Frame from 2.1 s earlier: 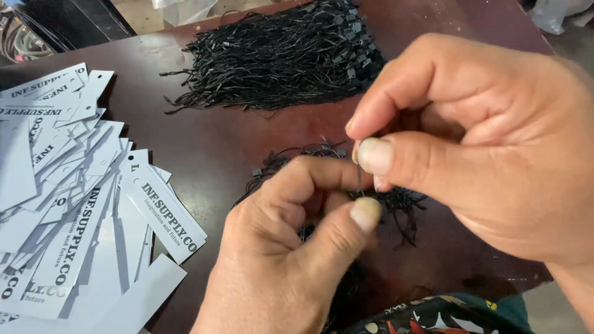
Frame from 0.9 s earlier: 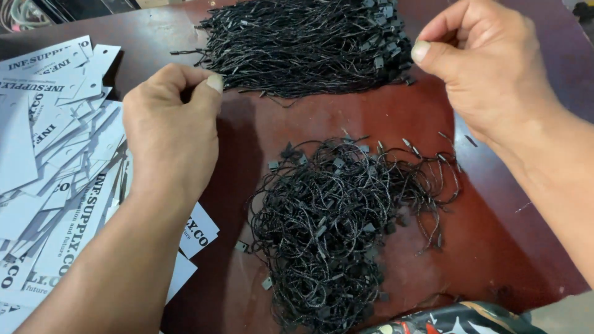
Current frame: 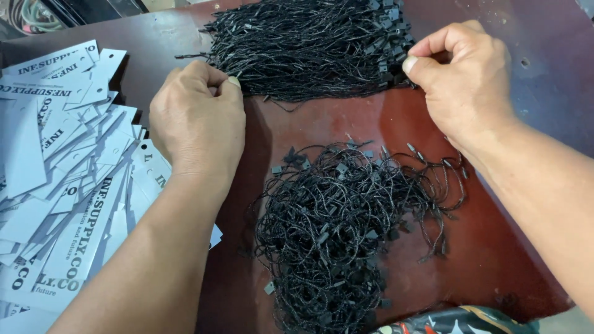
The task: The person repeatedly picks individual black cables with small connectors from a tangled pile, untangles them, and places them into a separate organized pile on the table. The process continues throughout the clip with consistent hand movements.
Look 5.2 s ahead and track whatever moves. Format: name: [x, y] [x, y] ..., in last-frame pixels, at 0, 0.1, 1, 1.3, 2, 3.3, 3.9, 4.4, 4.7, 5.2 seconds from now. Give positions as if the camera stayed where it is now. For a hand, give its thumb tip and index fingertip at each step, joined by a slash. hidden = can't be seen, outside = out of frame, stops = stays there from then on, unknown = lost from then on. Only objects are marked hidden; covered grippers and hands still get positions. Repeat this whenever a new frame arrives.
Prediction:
black cord with small connector: hidden hidden hidden hidden [333, 231] [369, 232] [395, 195] [404, 127] [470, 79] [389, 197]
left hand: [222, 83]/[228, 93] [221, 83]/[227, 94] [311, 244]/[314, 226] [321, 249]/[323, 225] [320, 227]/[316, 231] [334, 238]/[313, 191] [377, 262]/[357, 178] [274, 182]/[287, 196] [290, 207]/[283, 234] [431, 245]/[385, 127]
right hand: [410, 64]/[413, 63] [410, 64]/[413, 65] [381, 209]/[379, 208] [361, 241]/[357, 231] [341, 231]/[349, 236] [399, 238]/[399, 220] [473, 193]/[466, 164] [550, 60]/[558, 43] outside [491, 118]/[488, 87]

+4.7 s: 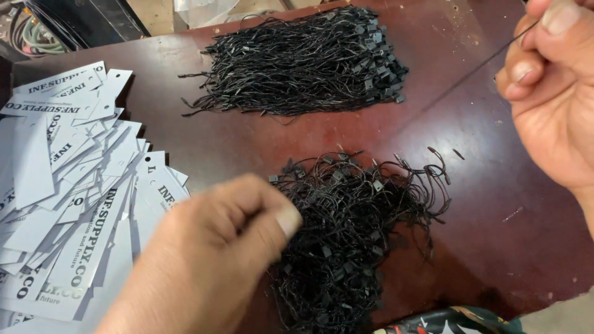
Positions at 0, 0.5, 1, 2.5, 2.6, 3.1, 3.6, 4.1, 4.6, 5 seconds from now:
black cord with small connector: [445, 93] [377, 199] [324, 82] hidden hidden hidden hidden hidden hidden hidden
black cord with small connector: hidden hidden hidden hidden hidden hidden [378, 211] [375, 214] [412, 246] [445, 232]
left hand: [285, 211]/[279, 237] [410, 233]/[368, 133] [218, 107]/[231, 128] [197, 67]/[201, 60] [214, 84]/[217, 66] [341, 205]/[341, 195] [342, 208]/[341, 198] [364, 223]/[345, 193] [457, 268]/[437, 181] [420, 249]/[426, 244]
right hand: [536, 25]/[536, 18] [463, 126]/[459, 99] [426, 50]/[442, 36] [411, 162]/[407, 151] [380, 232]/[381, 214] [393, 213]/[386, 214] [397, 208]/[388, 199] [397, 211]/[390, 208] [418, 245]/[424, 242] [507, 201]/[518, 197]

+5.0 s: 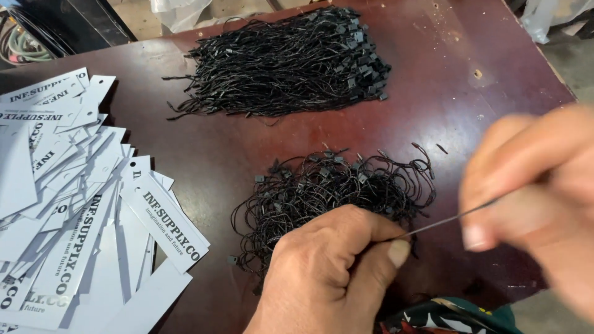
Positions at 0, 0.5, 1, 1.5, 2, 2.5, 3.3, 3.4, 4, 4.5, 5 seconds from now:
black cord with small connector: [422, 229] [393, 213] [396, 134] [303, 68] [295, 78] [296, 81] hidden hidden hidden hidden hidden
black cord with small connector: hidden hidden hidden hidden hidden hidden hidden hidden [361, 224] [365, 213] [395, 186]
left hand: [398, 247]/[405, 241] [393, 239]/[394, 246] [274, 204]/[277, 212] [200, 86]/[199, 95] [201, 89]/[206, 95] [207, 93]/[210, 98] [253, 189]/[257, 181] [290, 231]/[291, 224] [302, 253]/[307, 241] [375, 228]/[371, 233] [388, 237]/[343, 149]
right hand: [480, 197]/[491, 192] [450, 180]/[453, 156] [511, 77]/[516, 62] [398, 37]/[412, 29] [380, 60]/[384, 52] [377, 63]/[377, 58] [375, 235]/[375, 232] [371, 250]/[369, 243] [406, 230]/[399, 226] [379, 191]/[383, 185] [428, 174]/[450, 147]

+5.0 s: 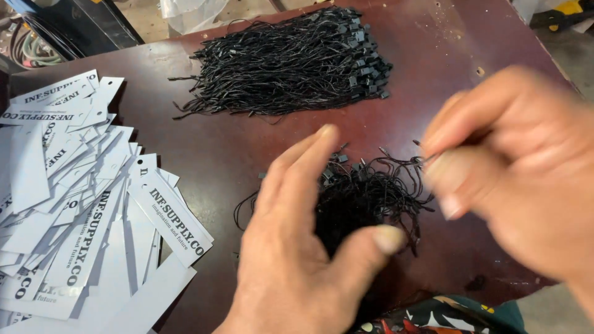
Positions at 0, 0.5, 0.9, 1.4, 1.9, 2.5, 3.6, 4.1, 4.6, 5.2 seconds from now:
black cord with small connector: [394, 181] [402, 154] [407, 237] [363, 231] [366, 226] [335, 173] [303, 73] [299, 73] hidden hidden
left hand: [386, 228]/[342, 144] [330, 216]/[348, 220] [398, 254]/[416, 236] [352, 233]/[371, 236] [321, 227]/[338, 206] [228, 202]/[234, 193] [211, 86]/[210, 100] [215, 86]/[214, 99] [200, 93]/[209, 90] [328, 255]/[323, 215]
right hand: [427, 169]/[448, 142] [469, 109]/[456, 98] [421, 245]/[387, 191] [401, 262]/[375, 250] [398, 237]/[379, 241] [432, 152]/[419, 131] [391, 56]/[394, 51] [374, 50]/[375, 47] [406, 64]/[405, 54] [371, 288]/[367, 269]

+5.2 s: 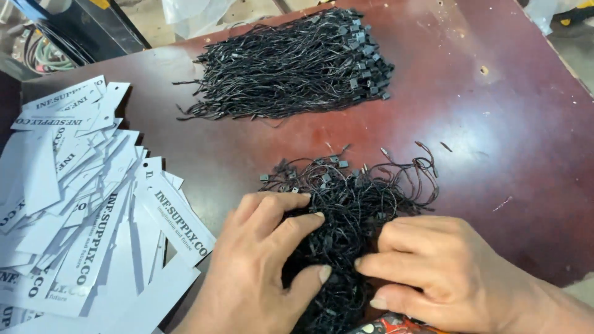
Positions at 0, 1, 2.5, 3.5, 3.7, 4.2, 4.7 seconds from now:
black cord with small connector: hidden [387, 256] [375, 178] [381, 176] [364, 160] [354, 154] [338, 224]
left hand: [324, 256]/[319, 217] [388, 273]/[372, 211] [296, 229]/[296, 246] [362, 194]/[367, 196] [304, 180]/[313, 205] [271, 174]/[275, 198] [272, 219]/[276, 240]
right hand: [368, 289]/[364, 270] [395, 255]/[396, 263] [467, 118]/[459, 122] [396, 152]/[393, 134] [422, 142]/[419, 126] [431, 132]/[427, 118] [417, 162]/[416, 150]

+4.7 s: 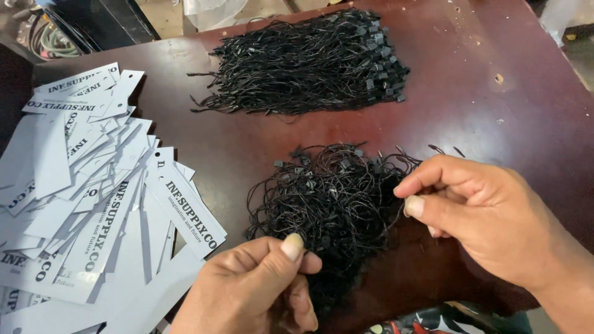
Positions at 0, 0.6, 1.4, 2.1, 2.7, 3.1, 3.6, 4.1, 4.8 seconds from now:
black cord with small connector: [355, 227] [354, 216] [341, 109] [330, 90] [328, 85] hidden hidden hidden hidden
black cord with small connector: hidden hidden hidden hidden hidden hidden hidden [379, 249] [379, 226]
left hand: [288, 218]/[291, 240] [266, 217]/[273, 237] [270, 117]/[274, 133] [250, 106]/[255, 103] [253, 95]/[255, 92] [246, 124]/[249, 115] [305, 234]/[307, 215] [320, 242]/[322, 223] [317, 235]/[315, 209]
right hand: [438, 169]/[438, 157] [437, 163]/[439, 152] [409, 89]/[416, 90] [402, 65]/[406, 68] [397, 61]/[397, 65] [454, 90]/[447, 80] [388, 249]/[383, 236] [387, 240]/[395, 242] [419, 220]/[412, 212]

